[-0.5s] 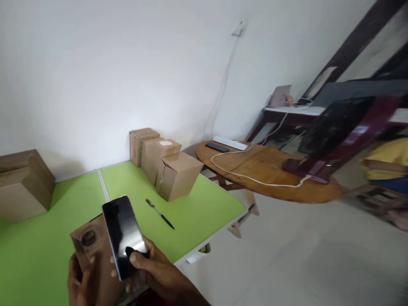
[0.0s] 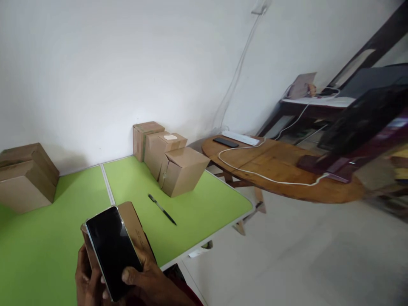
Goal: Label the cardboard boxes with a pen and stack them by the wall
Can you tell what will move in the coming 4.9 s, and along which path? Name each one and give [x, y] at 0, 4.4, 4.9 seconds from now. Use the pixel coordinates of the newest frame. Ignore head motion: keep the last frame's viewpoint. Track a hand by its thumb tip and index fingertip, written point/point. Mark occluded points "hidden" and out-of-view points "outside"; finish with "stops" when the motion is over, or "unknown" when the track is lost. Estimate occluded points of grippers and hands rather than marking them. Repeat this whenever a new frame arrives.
smartphone: [113, 252] [149, 215] [149, 215]
cardboard box with round mark: [124, 242] hidden [17, 196]
taped cardboard box with torn corner: [183, 172] [196, 173] [107, 214]
left hand: [102, 251]/[97, 247] [182, 188]/[172, 166] [85, 202]/[79, 185]
right hand: [118, 275]/[106, 255] [217, 166]/[190, 173] [171, 213]/[128, 188]

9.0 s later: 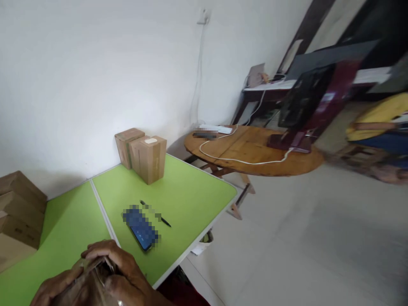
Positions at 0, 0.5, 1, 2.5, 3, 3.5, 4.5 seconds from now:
smartphone: [141, 228] [141, 228] [141, 228] [141, 228] [138, 230] [140, 266] outside
black pen: [156, 213] [156, 213] [168, 212] [150, 210] hidden hidden [147, 226]
taped cardboard box with torn corner: [89, 287] [91, 299] outside hidden hidden outside outside
right hand: [102, 285]/[84, 253] [150, 217]/[148, 210] [145, 213]/[147, 220] [154, 216]/[154, 216] [140, 251]/[146, 232] [155, 279]/[144, 258] outside/[127, 277]

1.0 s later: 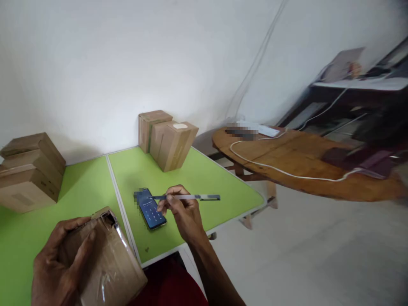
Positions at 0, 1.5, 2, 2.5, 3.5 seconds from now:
smartphone: [150, 208] [150, 208] [148, 207] [163, 233] [150, 270]
black pen: [188, 197] [161, 194] hidden hidden [166, 204]
taped cardboard box with torn corner: [105, 259] hidden hidden [100, 268] [95, 272]
right hand: [162, 193]/[162, 200] [163, 200]/[164, 200] [145, 226]/[153, 211] [167, 252]/[154, 232] [172, 295]/[137, 243]

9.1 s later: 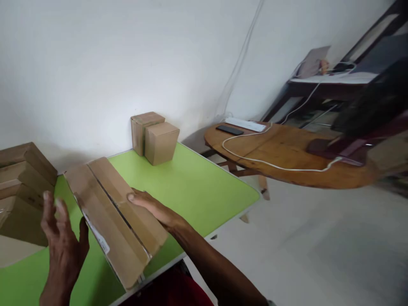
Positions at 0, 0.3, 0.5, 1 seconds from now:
cardboard box with white sticker: [115, 219] [117, 231] [112, 223] [110, 211]
left hand: [86, 216]/[56, 199] [104, 234]/[86, 207] [106, 238]/[81, 211] [120, 235]/[86, 215]

